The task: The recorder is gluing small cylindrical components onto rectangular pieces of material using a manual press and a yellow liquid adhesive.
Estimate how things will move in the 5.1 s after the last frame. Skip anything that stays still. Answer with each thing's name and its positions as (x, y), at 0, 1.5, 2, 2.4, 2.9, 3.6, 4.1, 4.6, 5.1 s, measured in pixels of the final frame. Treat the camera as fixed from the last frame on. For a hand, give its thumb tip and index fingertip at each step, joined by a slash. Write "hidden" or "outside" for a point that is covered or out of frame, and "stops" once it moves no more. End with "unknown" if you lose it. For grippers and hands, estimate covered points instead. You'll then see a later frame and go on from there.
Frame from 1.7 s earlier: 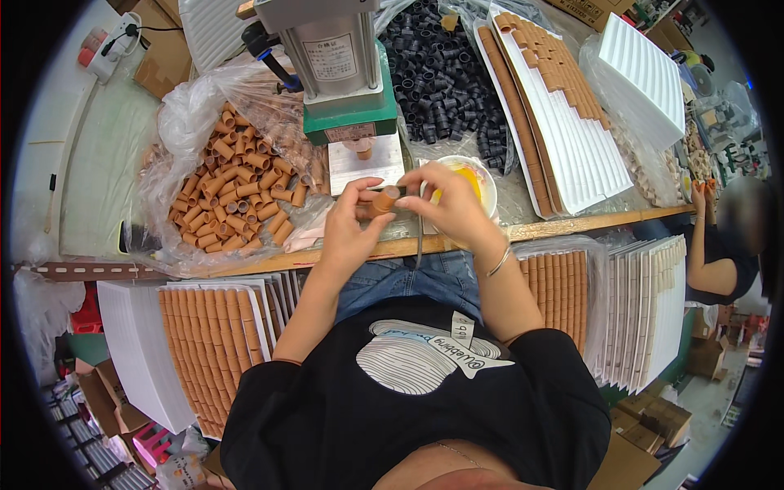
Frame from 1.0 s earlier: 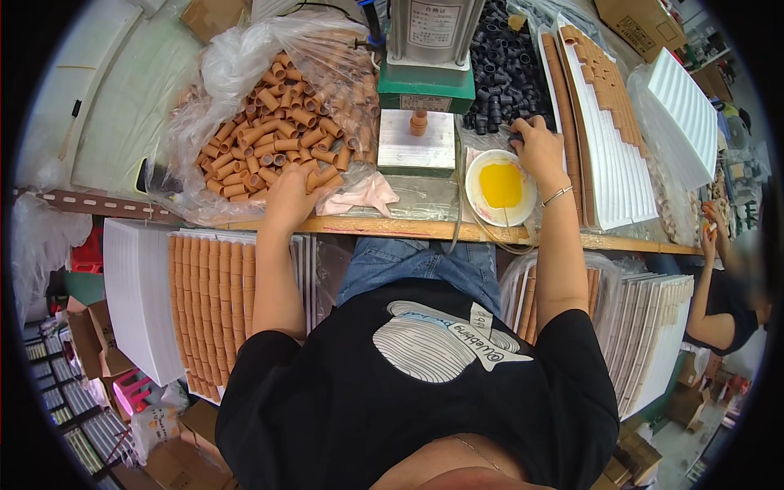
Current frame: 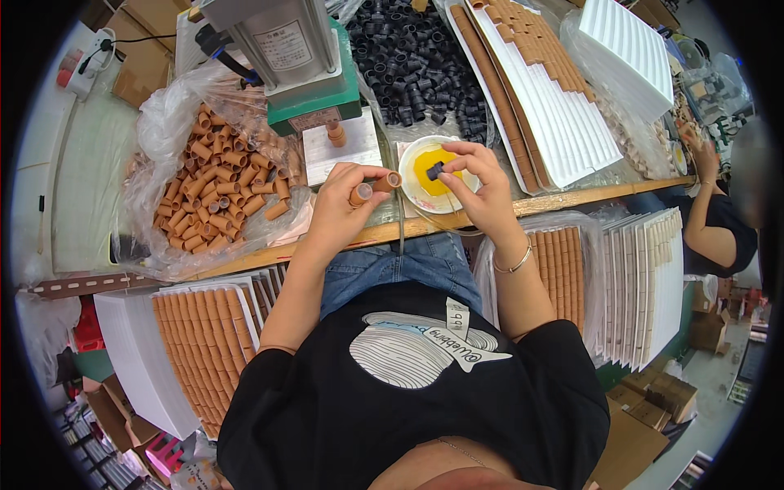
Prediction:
brown capped tube assembly: (360, 195) (338, 189) (321, 176) (286, 160) (338, 195) (268, 218) (289, 203) (357, 189) (372, 188)
brown capped tube assembly: (336, 134) (336, 134) (336, 134) (297, 142) (359, 189) (324, 190) (301, 191) (374, 176) (389, 175)
brown tube: (388, 183) (363, 178) (358, 164) (340, 137) stops
brown tube cap: hidden (388, 177) (381, 164) (340, 131) stops
brown tube: hidden hidden hidden hidden hidden (278, 208) (322, 185) (393, 170) (405, 169)
black plastic connector: hidden hidden hidden hidden hidden (442, 115) (452, 159) (415, 165) (414, 159)
left hand: (387, 197)/(385, 177) (359, 188)/(357, 171) (348, 174)/(340, 154) (310, 150)/(301, 137) (367, 206)/(353, 179) (277, 221)/(269, 208) (322, 202)/(307, 185) (384, 189)/(375, 170) (402, 185)/(392, 166)
right hand: (443, 180)/(448, 173) (396, 191)/(385, 163) (378, 176)/(378, 155) (343, 150)/(346, 125) (365, 195)/(364, 175) (443, 119)/(455, 123) (461, 163)/(463, 161) (429, 173)/(433, 167) (423, 171)/(427, 165)

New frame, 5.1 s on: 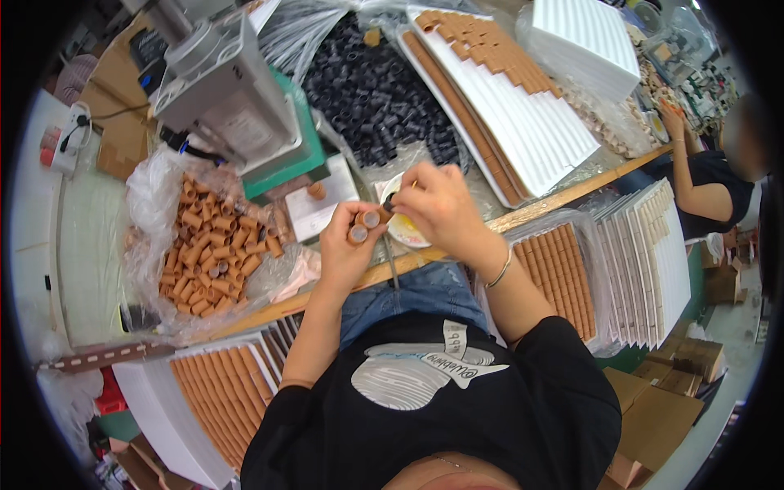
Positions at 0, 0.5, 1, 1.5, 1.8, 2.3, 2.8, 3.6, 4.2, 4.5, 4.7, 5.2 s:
brown capped tube assembly: (358, 234) (360, 236) (328, 235) (341, 241) (349, 267) (294, 242) (284, 206) (344, 291) (275, 480) (268, 471) hidden hidden
brown capped tube assembly: (370, 220) (371, 222) (338, 222) (352, 231) (357, 257) (296, 226) (277, 190) (335, 284) hidden hidden hidden hidden
brown tube: (317, 191) (317, 191) (317, 191) (317, 191) (317, 191) (317, 191) (269, 175) hidden hidden hidden hidden hidden
brown tube: (383, 213) (386, 215) (354, 214) (360, 221) (365, 248) (361, 216) (342, 206) (314, 191) stops
black plastic connector: (391, 202) (391, 202) (359, 204) (372, 216) hidden hidden hidden hidden hidden hidden hidden hidden
brown tube cap: hidden hidden (465, 47) (390, 212) (382, 247) (356, 207) (337, 198) (307, 186) stops
left hand: (386, 225)/(372, 210) (389, 228)/(375, 214) (358, 230)/(343, 217) (351, 234)/(348, 221) (354, 261)/(354, 245) (325, 227)/(310, 212) (303, 198)/(279, 185) (351, 291)/(331, 273) (275, 476)/(266, 477) (278, 477)/(266, 478) outside/(259, 481) (225, 463)/(213, 467)
right hand: (401, 212)/(404, 205) (401, 212)/(401, 204) (459, 57)/(473, 57) (402, 219)/(407, 203) (392, 251)/(389, 237) (365, 223)/(361, 215) (330, 197)/(330, 179) (354, 257)/(351, 248) (329, 343)/(322, 334) (340, 342)/(333, 333) (341, 360)/(333, 348) (410, 142)/(412, 139)

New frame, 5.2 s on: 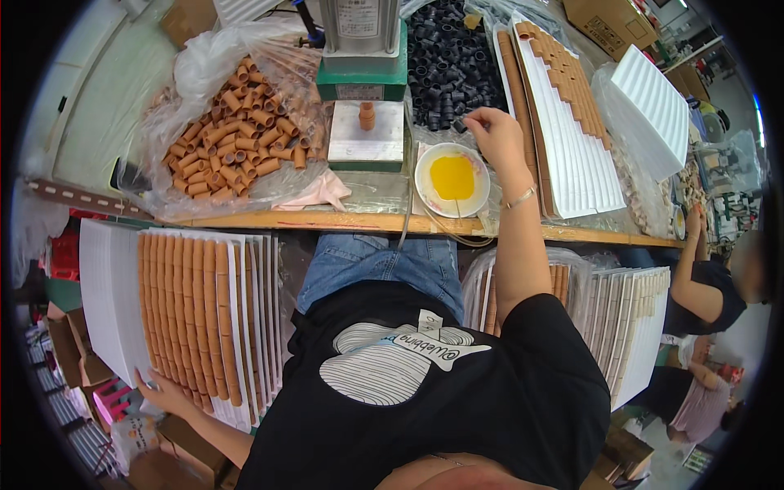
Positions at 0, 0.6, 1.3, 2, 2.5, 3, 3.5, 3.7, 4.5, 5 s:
black plastic connector: hidden (457, 119) (435, 113) (323, 279) hidden hidden hidden hidden hidden hidden
brown tube: hidden hidden hidden hidden hidden hidden hidden (267, 150) (266, 169) (401, 181)
black plastic connector: hidden hidden hidden hidden hidden hidden hidden (497, 147) (472, 179) (444, 177)
left hand: (150, 368)/(137, 368) (243, 189)/(244, 179) (277, 196)/(281, 191) (313, 257)/(327, 255) (322, 201)/(316, 196) (323, 254)/(319, 239) (273, 145)/(272, 137) (280, 159)/(275, 153) (280, 176)/(279, 154) (400, 194)/(400, 174)
right hand: (464, 122)/(466, 121) (459, 112)/(464, 111) (437, 113)/(438, 109) (346, 278)/(328, 270) (386, 290)/(377, 271) (454, 139)/(454, 136) (464, 120)/(466, 117) (497, 150)/(501, 147) (477, 185)/(480, 180) (453, 183)/(457, 177)

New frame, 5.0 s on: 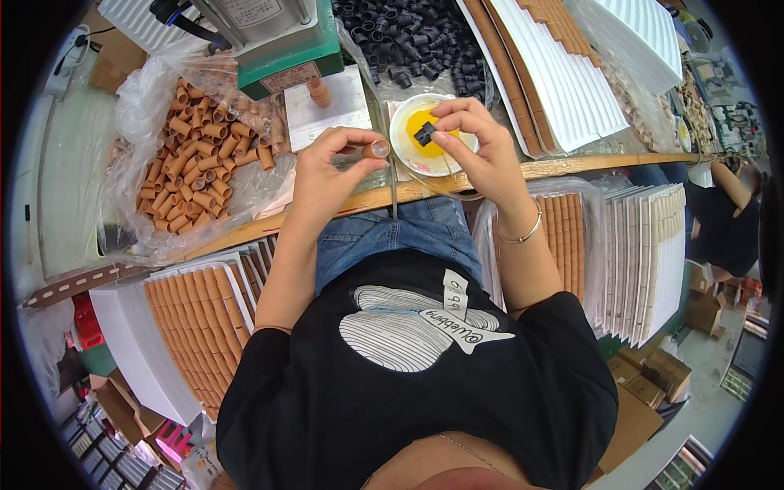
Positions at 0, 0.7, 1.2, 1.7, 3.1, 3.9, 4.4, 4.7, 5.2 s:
brown tube: (321, 97) (321, 97) (321, 97) (321, 97) (335, 180) (236, 170) (254, 188) (247, 192) (246, 191)
brown tube: (377, 149) (398, 134) (357, 121) (328, 137) (322, 96) stops
black plastic connector: (425, 134) (408, 128) (371, 115) (354, 134) hidden hidden hidden hidden hidden
brown tube cap: hidden hidden (553, 24) (374, 138) hidden hidden hidden hidden hidden
left hand: (381, 163)/(376, 141) (380, 129)/(397, 127) (342, 122)/(356, 116) (323, 137)/(314, 125) (358, 187)/(329, 159) (252, 170)/(243, 160) (274, 172)/(269, 169) stops
right hand: (437, 138)/(439, 130) (452, 123)/(455, 105) (538, 19)/(548, 26) (388, 152)/(374, 115) (354, 181)/(360, 164) (409, 68)/(418, 63) (407, 60)/(414, 61) (424, 30)/(429, 48) (430, 45)/(428, 58)

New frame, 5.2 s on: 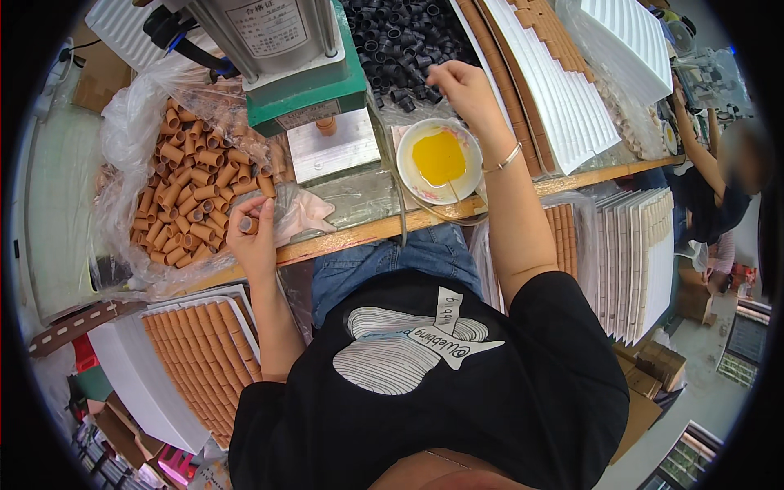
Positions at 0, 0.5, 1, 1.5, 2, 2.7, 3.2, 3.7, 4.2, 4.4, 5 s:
brown tube: (247, 224) (248, 228) (247, 226) (235, 218) (235, 197) (281, 210) (344, 198) (366, 208) (365, 194) (352, 185) (322, 173)
brown tube: hidden hidden hidden hidden (232, 179) (313, 185) (374, 173) (387, 180) (387, 177) (371, 169) (352, 152)
black plastic connector: hidden hidden hidden hidden (473, 119) (430, 156) (420, 175) (411, 177) (399, 172) (385, 166) (381, 149)
brown tube cap: hidden hidden hidden hidden hidden hidden hidden hidden hidden (556, 36) (406, 146)
left hand: (268, 202)/(264, 201) (270, 205)/(265, 203) (267, 203)/(263, 201) (254, 196)/(248, 192) (243, 195)/(233, 179) (312, 201)/(303, 178) (383, 196)/(376, 164) (373, 179)/(386, 175) (371, 176)/(386, 172) (356, 172)/(370, 168) (347, 155)/(336, 143)
right hand: (433, 68)/(429, 82) (413, 82)/(417, 82) (487, 71)/(478, 79) (523, 203)/(524, 192) (474, 117)/(483, 120) (438, 161)/(440, 157) (431, 178)/(434, 174) (425, 185)/(434, 177) (468, 150)/(467, 140) (536, 36)/(542, 39) (418, 156)/(419, 124)

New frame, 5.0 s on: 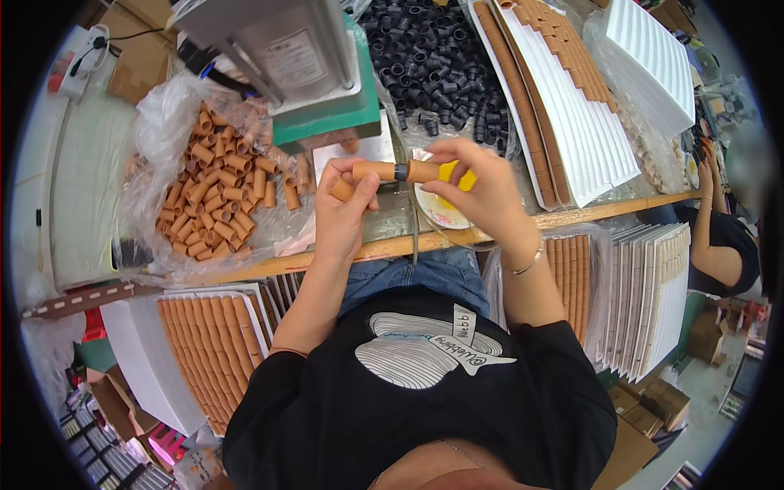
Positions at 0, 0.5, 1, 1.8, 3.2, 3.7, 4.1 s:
brown tube: (342, 190) (336, 196) (282, 197) (366, 225) hidden (344, 215) (378, 204)
brown tube: (350, 146) (350, 146) (305, 177) (393, 229) hidden (362, 203) (394, 194)
brown tube: (372, 171) (395, 187) (360, 141) (353, 145) stops
brown tube cap: (423, 171) (393, 178) (358, 136) (350, 137) stops
brown tube: hidden hidden hidden hidden (287, 203) (380, 196) (410, 188)
black plastic connector: hidden hidden hidden hidden (455, 115) (440, 174) (422, 182)
left hand: (368, 174)/(359, 161) (370, 186)/(347, 165) (299, 176)/(305, 153) (397, 242)/(378, 211) (280, 206)/(284, 193) (382, 215)/(377, 193) (410, 204)/(402, 183)
right hand: (435, 181)/(437, 150) (394, 193)/(388, 169) (362, 160)/(369, 134) (397, 226)/(399, 213) (457, 126)/(462, 119) (445, 182)/(450, 177) (433, 192)/(438, 185)

